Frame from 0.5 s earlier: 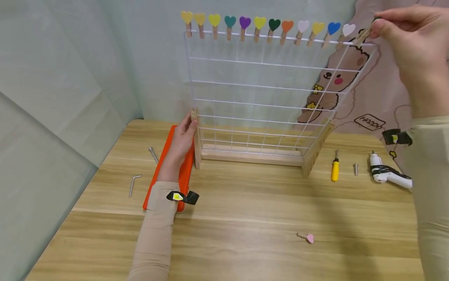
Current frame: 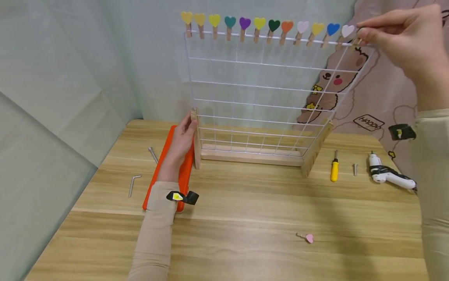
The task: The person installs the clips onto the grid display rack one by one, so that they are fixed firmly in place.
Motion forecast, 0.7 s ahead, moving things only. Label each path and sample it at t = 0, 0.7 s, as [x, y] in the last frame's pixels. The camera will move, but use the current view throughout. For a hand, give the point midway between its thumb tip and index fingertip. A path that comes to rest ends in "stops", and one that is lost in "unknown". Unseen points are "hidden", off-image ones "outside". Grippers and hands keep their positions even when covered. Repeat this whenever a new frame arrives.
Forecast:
right hand: [357, 28] [375, 31]

